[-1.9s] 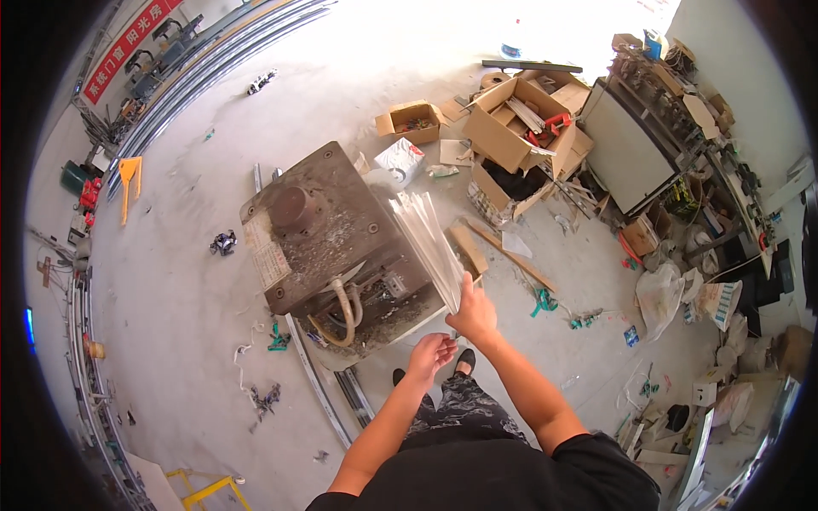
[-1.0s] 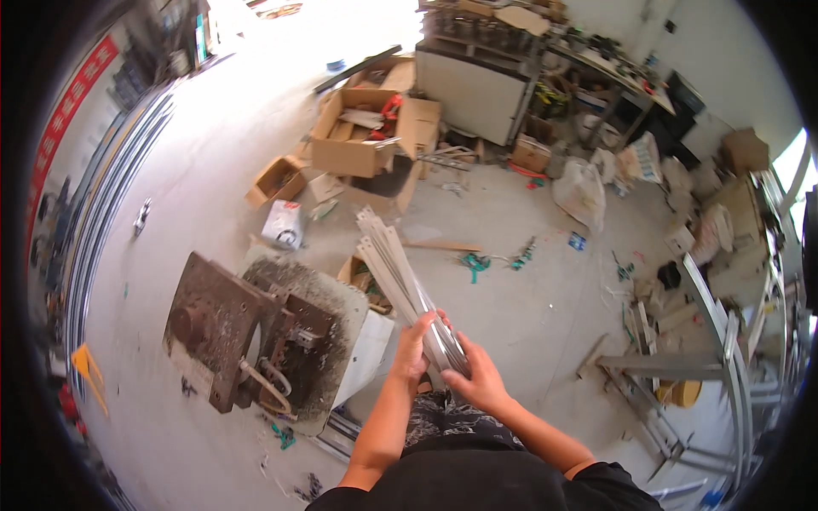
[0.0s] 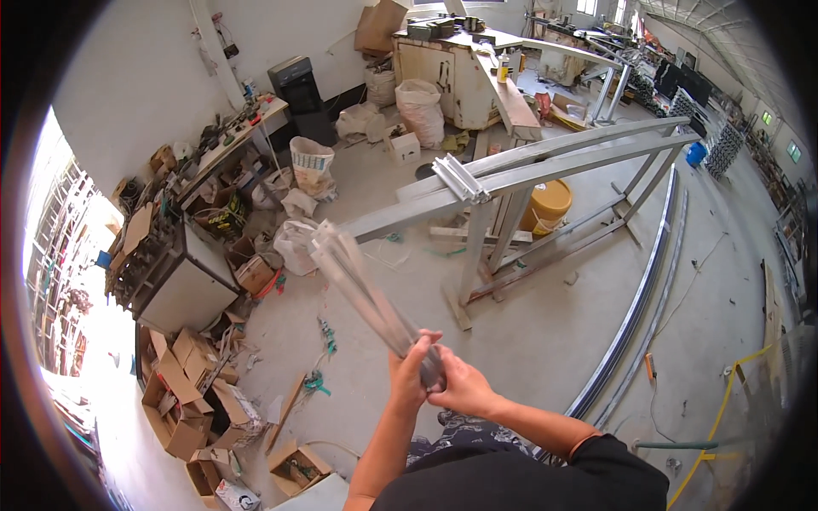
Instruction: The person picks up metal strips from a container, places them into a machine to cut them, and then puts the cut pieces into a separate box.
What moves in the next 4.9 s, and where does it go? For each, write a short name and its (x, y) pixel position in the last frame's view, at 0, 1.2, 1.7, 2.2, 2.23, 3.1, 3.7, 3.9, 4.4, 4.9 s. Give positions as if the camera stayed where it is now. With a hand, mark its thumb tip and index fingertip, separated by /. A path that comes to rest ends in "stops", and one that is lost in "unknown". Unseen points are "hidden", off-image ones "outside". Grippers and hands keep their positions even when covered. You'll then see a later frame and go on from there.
thick bundle of metal strips: (374, 304) (495, 170) (493, 170) (487, 171) (487, 171) hidden hidden hidden hidden hidden
thin bundle of long metal strips: hidden hidden hidden hidden hidden hidden (193, 425) (193, 425) (182, 419) (176, 431)
left hand: (424, 341)/(425, 333) (358, 369)/(364, 371) (371, 374)/(377, 374) (375, 399)/(381, 399) (376, 401)/(382, 400) (261, 429)/(263, 425) (256, 452)/(256, 449) (223, 434)/(223, 431) (195, 429)/(201, 426) (188, 452)/(187, 444)
right hand: (429, 398)/(436, 351) (513, 209)/(529, 181) (500, 212)/(520, 171) (500, 215)/(514, 168) (504, 213)/(515, 166) (247, 396)/(238, 387) (190, 414)/(191, 408) (209, 429)/(213, 418) (187, 417)/(193, 418) (181, 413)/(180, 407)

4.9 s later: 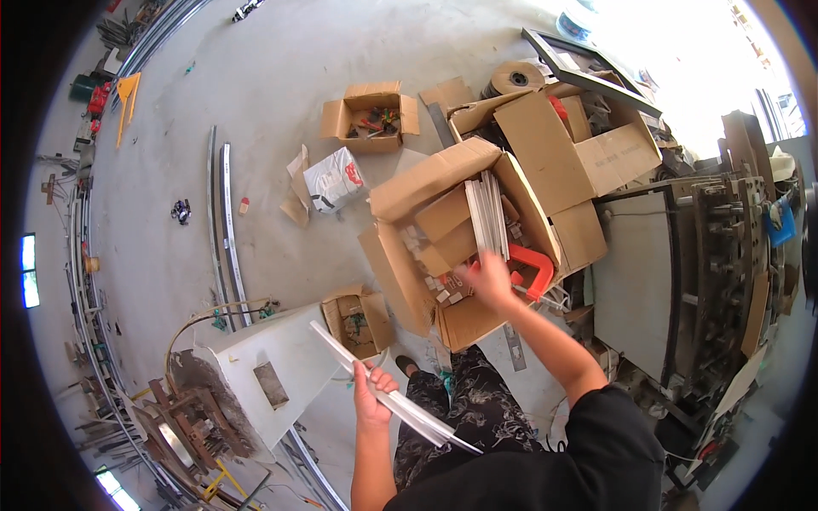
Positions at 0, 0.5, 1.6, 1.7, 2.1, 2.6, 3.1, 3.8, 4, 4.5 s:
thin bundle of long metal strips: (389, 396) (391, 414) (309, 500) (305, 505) outside (225, 502) (186, 459) (167, 438) (166, 441) (173, 449)
bundle of short metal strips: (487, 217) (499, 218) (380, 443) (366, 445) (201, 453) (151, 422) (166, 441) (152, 436) (163, 438) (158, 451)
left hand: (353, 365)/(369, 369) (362, 390)/(376, 396) (335, 510)/(340, 505) outside/(336, 510) (294, 510)/outside (229, 497)/(238, 499) (190, 459)/(196, 459) (174, 443)/(178, 445) (173, 446)/(177, 448) (178, 453)/(183, 451)
right hand: (459, 272)/(475, 259) (496, 235)/(513, 215) (391, 451)/(386, 439) (375, 450)/(371, 440) (225, 468)/(211, 455) (157, 443)/(148, 412) (159, 443)/(160, 429) (170, 456)/(162, 453) (183, 462)/(171, 453) (176, 470)/(157, 463)

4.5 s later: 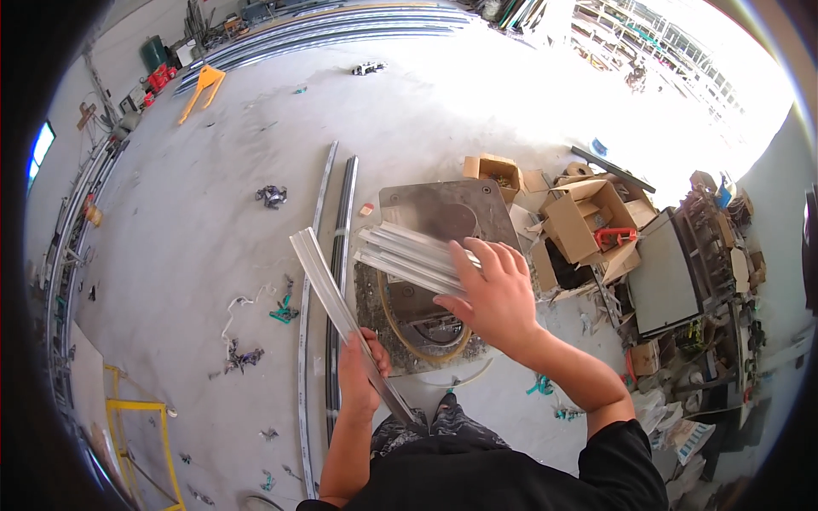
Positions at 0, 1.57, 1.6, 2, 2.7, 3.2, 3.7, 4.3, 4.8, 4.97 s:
thin bundle of long metal strips: (348, 330) (324, 367) (325, 368) (327, 385) (332, 376) (306, 370) (328, 411) (347, 406) (322, 370) (302, 354)
bundle of short metal strips: (419, 261) (446, 265) stops
single metal strip: hidden (474, 392) (474, 392) (474, 375) (462, 375) (459, 375) (465, 367) (453, 370) stops
left hand: (361, 336)/(370, 337) (322, 355)/(327, 357) (323, 355)/(329, 358) (327, 370)/(332, 371) (334, 364)/(336, 367) (312, 363)/(312, 363) (334, 399)/(333, 400) (354, 400)/(353, 401) (326, 360)/(327, 361) (304, 344)/(305, 347)
right hand: (449, 297)/(460, 246) (493, 432)/(491, 439) (493, 427)/(491, 434) (504, 414)/(503, 420) (483, 416)/(483, 423) (479, 418)/(481, 424) (488, 403)/(489, 407) (469, 410)/(469, 416) (455, 410)/(454, 417) (458, 411)/(456, 417)

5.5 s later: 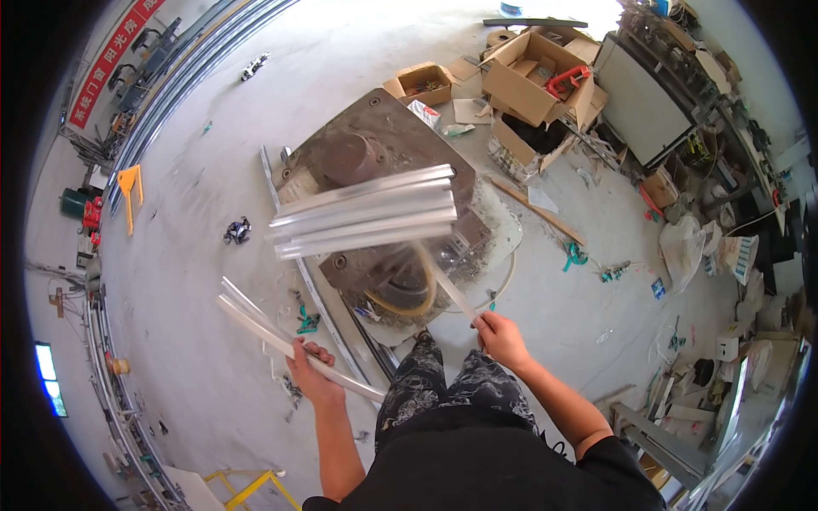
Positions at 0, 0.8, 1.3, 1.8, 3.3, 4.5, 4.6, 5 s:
thin bundle of long metal strips: (294, 349) (380, 378) (376, 383) (358, 384) (319, 333) (400, 369) (408, 366) (422, 366)
single metal strip: (452, 291) (478, 327) (534, 349) (492, 311) (485, 318) (465, 309) (468, 310) (518, 248)
left hand: (298, 344)/(303, 342) (395, 384)/(396, 379) (384, 385)/(387, 380) (368, 386)/(371, 382) (329, 332)/(329, 327) (432, 377)/(424, 370) (439, 378)/(431, 370) (458, 378)/(450, 369)
right hand: (479, 320)/(481, 329) (475, 326)/(480, 324) (529, 347)/(516, 337) (479, 301)/(475, 310) (471, 300)/(469, 311) (490, 347)/(493, 355) (496, 353)/(500, 359) (539, 289)/(538, 291)

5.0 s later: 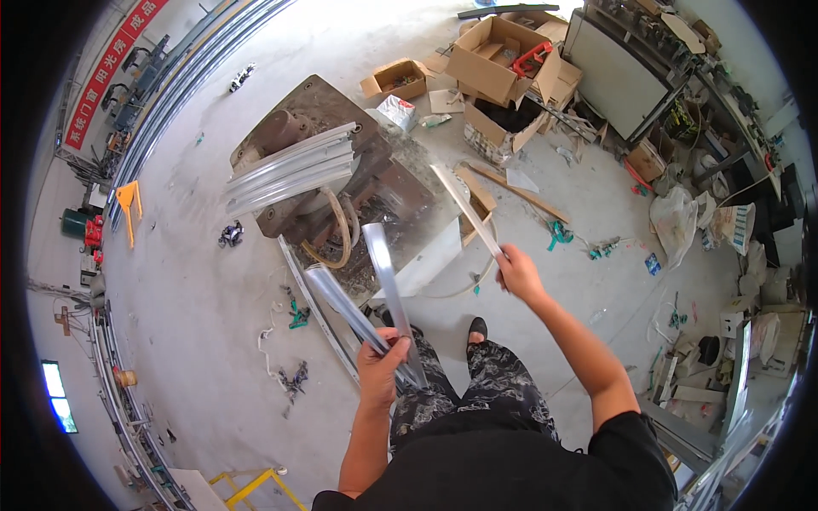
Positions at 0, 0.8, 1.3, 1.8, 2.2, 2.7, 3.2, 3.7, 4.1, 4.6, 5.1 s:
thin bundle of long metal strips: (367, 328) (373, 335) (353, 338) (329, 344) (308, 318) (335, 322) (363, 356) (368, 363) (359, 354) (371, 349) (357, 361)
single metal strip: (469, 213) (443, 196) stops
single metal strip: (390, 294) (419, 277) (412, 255) (404, 257) (407, 261) (413, 272) (413, 270) (425, 282) (420, 301) (469, 302) (463, 336)
left hand: (404, 342)/(396, 333) (406, 343)/(407, 341) (382, 342)/(382, 341) (337, 332)/(338, 335) (313, 303)/(314, 308) (339, 306)/(339, 313) (366, 343)/(366, 348) (371, 349)/(373, 354) (364, 341)/(364, 347) (374, 332)/(372, 337) (363, 347)/(362, 352)
right hand: (498, 257)/(498, 260) (450, 297)/(455, 309) (443, 276)/(449, 287) (425, 279)/(432, 290) (427, 282)/(432, 292) (418, 277)/(421, 288) (414, 274)/(417, 287) (418, 277)/(420, 292) (451, 303)/(456, 310) (440, 297)/(421, 280) (431, 320)/(432, 313)

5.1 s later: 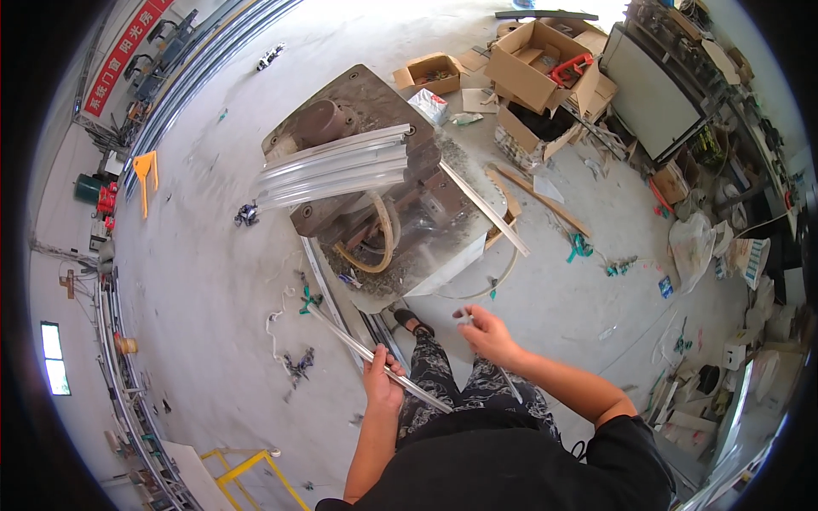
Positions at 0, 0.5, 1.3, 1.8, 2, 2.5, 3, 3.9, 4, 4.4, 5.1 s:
thin bundle of long metal strips: (374, 362) (378, 365) (354, 332) (341, 314) (344, 314) (381, 338) (399, 344) (388, 337) (397, 331) (380, 342) (366, 348)
single metal strip: (487, 347) (456, 266) (456, 285) (467, 297) (460, 291) (443, 277) (438, 275) (477, 192) (490, 198) stops
single metal strip: hidden hidden hidden hidden hidden hidden hidden hidden hidden (444, 292) (435, 270)
left hand: (382, 348)/(380, 353) (385, 350)/(384, 355) (352, 327)/(356, 322) (332, 307)/(345, 303) (334, 309)/(349, 303) (381, 332)/(383, 330) (397, 337)/(399, 335) (395, 334)/(393, 330) (403, 333)/(403, 329) (384, 332)/(389, 333) (362, 337)/(369, 341)
right hand: (456, 328)/(455, 321) (461, 275)/(461, 293) (444, 277)/(444, 293) (449, 277)/(448, 292) (448, 278)/(445, 291) (471, 314)/(467, 324) (467, 315)/(464, 323) (490, 237)/(496, 234) (460, 312)/(462, 298) (480, 333)/(484, 344) (455, 304)/(455, 322)

